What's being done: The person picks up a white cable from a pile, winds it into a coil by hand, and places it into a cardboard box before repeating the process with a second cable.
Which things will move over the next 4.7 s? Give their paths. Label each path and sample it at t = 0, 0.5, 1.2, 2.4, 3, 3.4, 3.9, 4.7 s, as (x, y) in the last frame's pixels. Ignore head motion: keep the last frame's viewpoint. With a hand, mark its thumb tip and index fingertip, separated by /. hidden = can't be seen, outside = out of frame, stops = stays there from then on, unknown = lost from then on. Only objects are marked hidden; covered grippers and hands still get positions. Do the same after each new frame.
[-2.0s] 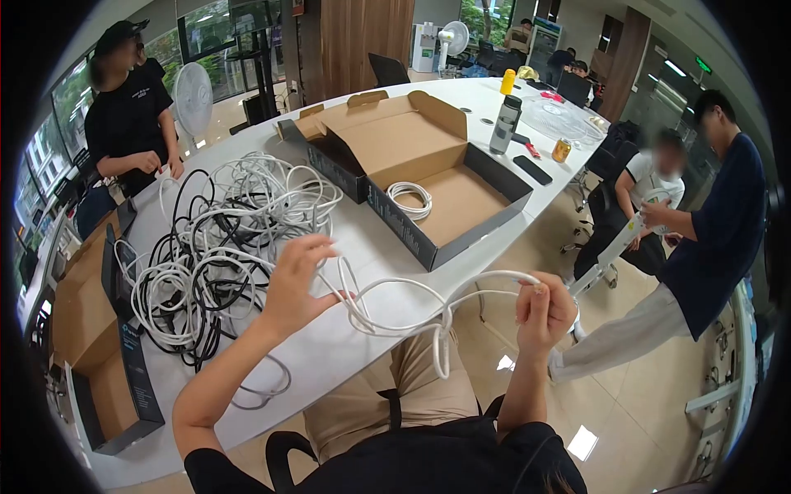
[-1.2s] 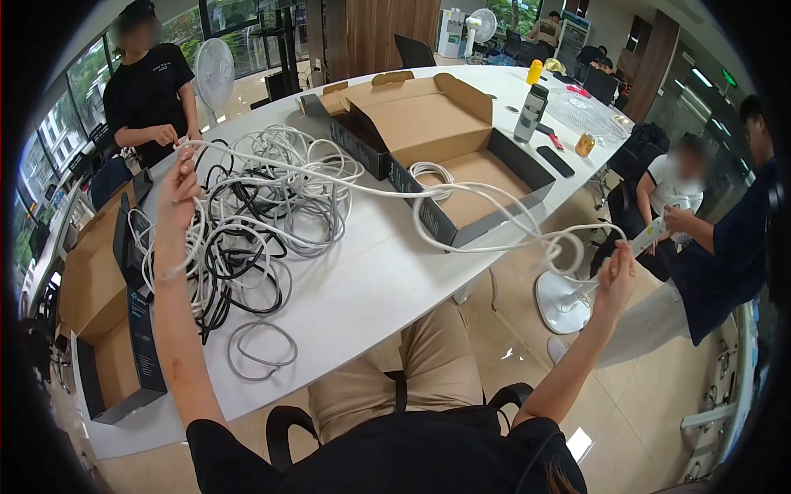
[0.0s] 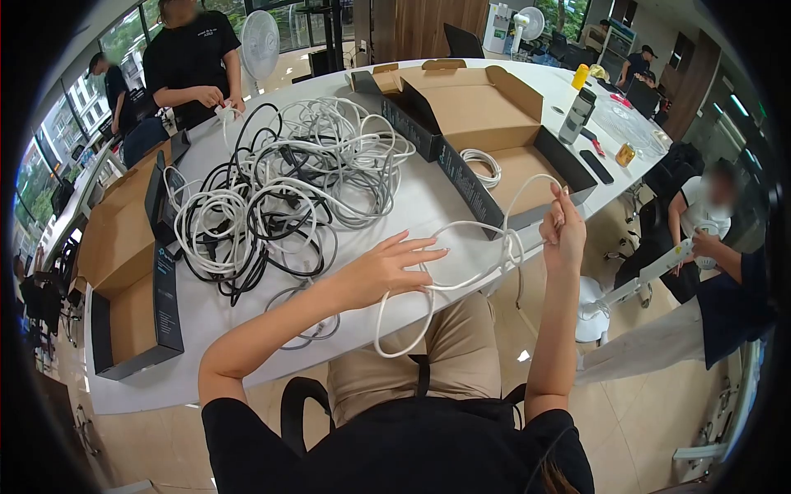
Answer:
white network cable: (476, 274) (468, 274) (419, 229) (376, 192) (370, 218) (363, 214) (324, 193) (355, 160)
left hand: (419, 294)/(424, 284) (435, 270)/(452, 246) (421, 209)/(425, 211) (364, 175)/(342, 165) (367, 208)/(372, 187) (337, 185)/(342, 168) (242, 156)/(239, 145) (205, 153)/(213, 169)
right hand: (566, 192)/(547, 187) (540, 187)/(517, 188) (506, 174)/(486, 168) (548, 226)/(530, 228) (432, 224)/(434, 183) (395, 241)/(392, 216) (460, 170)/(438, 153) (568, 143)/(572, 131)

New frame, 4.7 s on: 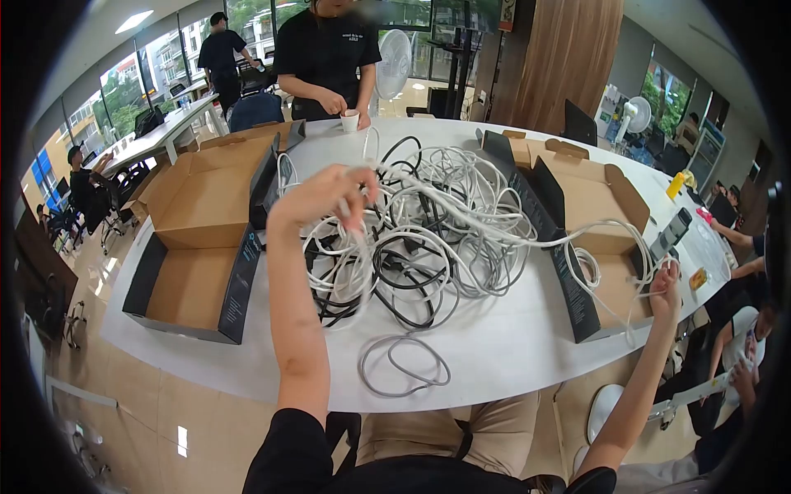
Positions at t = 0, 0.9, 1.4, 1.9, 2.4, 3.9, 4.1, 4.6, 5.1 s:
white network cable: (501, 237) (460, 298) (481, 285) (499, 311) (503, 328) (514, 307) (517, 302) (511, 313) (513, 329)
left hand: (369, 177)/(369, 195) (400, 140)/(420, 142) (428, 159)/(447, 149) (501, 269)/(514, 270) (517, 304)/(505, 298) (530, 319)/(536, 301) (532, 319)/(536, 304) (536, 312)/(535, 306) (541, 302)/(538, 307)
right hand: (665, 269)/(670, 257) (582, 280)/(578, 259) (560, 314)/(562, 300) (549, 312)/(552, 299) (540, 318)/(546, 312) (555, 300)/(552, 300) (552, 295)/(549, 296) (563, 291)/(570, 282) (559, 284)/(563, 283)

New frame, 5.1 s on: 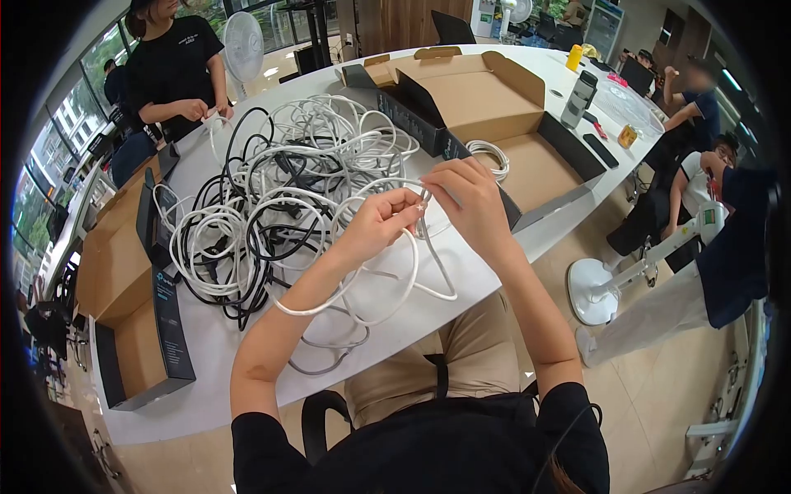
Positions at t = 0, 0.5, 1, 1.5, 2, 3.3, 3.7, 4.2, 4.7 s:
white network cable: (402, 253) (409, 245) (423, 218) (514, 221) (538, 194) (403, 269) (540, 266) (593, 198) (548, 190)
left hand: (422, 212)/(423, 218) (424, 235)/(425, 230) (421, 215)/(415, 199) (308, 158)/(319, 154) (240, 137)/(256, 107) (345, 191)/(355, 196) (412, 222)/(411, 238) (455, 292)/(463, 282) (437, 179)/(459, 181)
right hand: (434, 186)/(438, 183) (436, 195)/(439, 191) (448, 206)/(445, 194) (605, 184)/(602, 169) (677, 268)/(681, 261) (465, 300)/(468, 238) (494, 308)/(451, 292) (644, 231)/(615, 220) (542, 201)/(546, 173)

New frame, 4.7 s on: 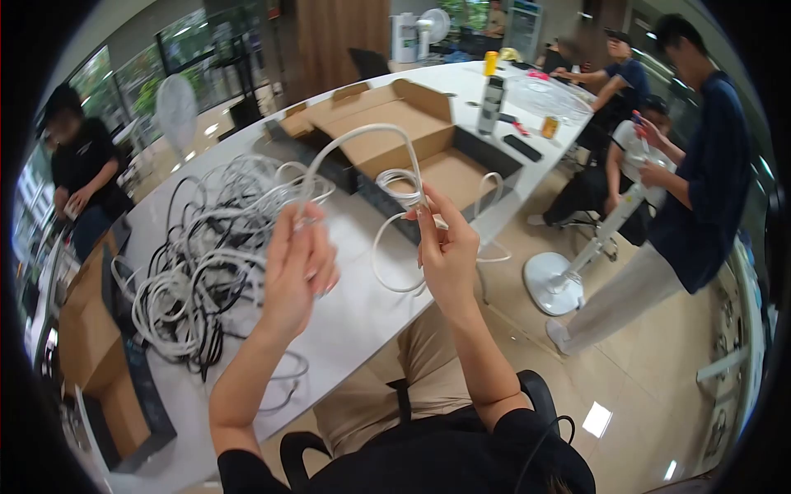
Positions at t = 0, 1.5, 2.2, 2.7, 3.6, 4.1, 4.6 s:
white network cable: (414, 204) (292, 244) (294, 234) (302, 238) (322, 258) (362, 327) (372, 337)
left hand: (300, 221)/(319, 219) (292, 223)/(283, 214) (199, 190)/(213, 174) (263, 224)/(279, 226) (330, 278)/(334, 290) (335, 359)/(313, 384) (343, 372)/(330, 396)
right hand: (421, 215)/(421, 188) (304, 252)/(312, 240) (323, 239)/(320, 243) (328, 246)/(334, 238) (392, 243)/(362, 226) (359, 297)/(355, 265) (405, 317)/(381, 309)

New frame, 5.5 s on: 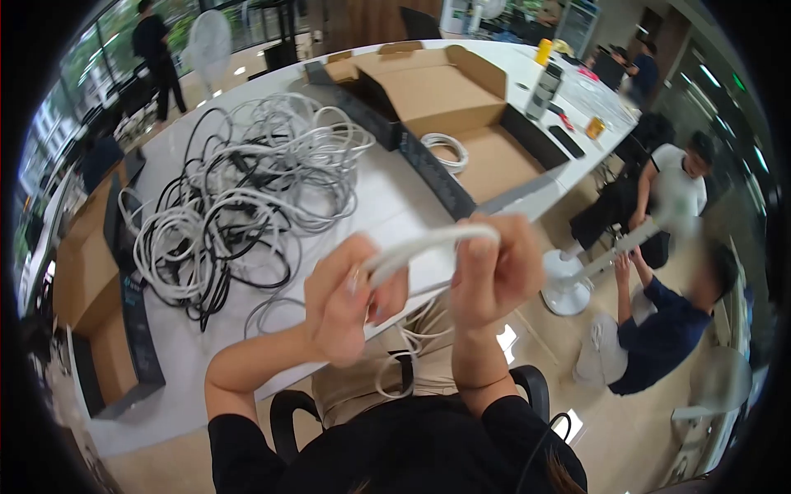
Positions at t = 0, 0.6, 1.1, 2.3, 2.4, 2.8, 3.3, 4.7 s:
white network cable: (420, 266) (154, 139) (41, 186) (111, 140) (134, 125) (153, 114) (105, 145) (192, 121)
left hand: (348, 275)/(381, 302) (76, 172)/(90, 191) unknown
right hand: (451, 232)/(458, 237) (156, 114)/(179, 98) (149, 131)/(146, 114) (182, 133)/(202, 125) (183, 124)/(204, 125) (175, 180)/(200, 131) (198, 172)/(160, 174) outside

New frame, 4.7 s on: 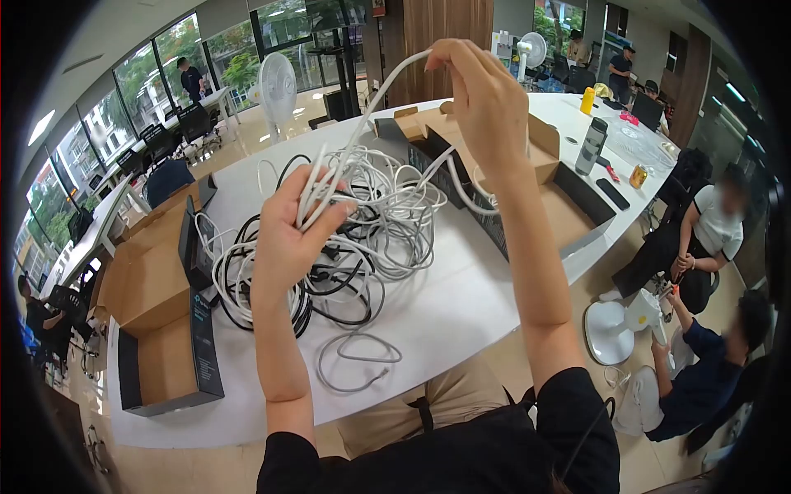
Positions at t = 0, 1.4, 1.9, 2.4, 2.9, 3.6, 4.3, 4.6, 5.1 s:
white network cable: (334, 179) (529, 455) (531, 382) (550, 367) (566, 343) (591, 351) (494, 300) (453, 289) (470, 297)
left hand: (339, 198)/(330, 180) (485, 488)/(492, 488) (506, 376)/(513, 400) (510, 363)/(522, 387) (522, 342)/(543, 370) (573, 333)/(577, 357) (452, 293)/(473, 309) (401, 290)/(424, 297) (433, 306)/(433, 299)
right hand: (458, 73)/(444, 66) (547, 459)/(543, 431) (534, 387)/(540, 366) (592, 331)/(581, 331) (598, 339)/(588, 321) (607, 334)/(604, 326) (534, 361)/(535, 342) (557, 372)/(556, 364) (620, 376)/(606, 380)

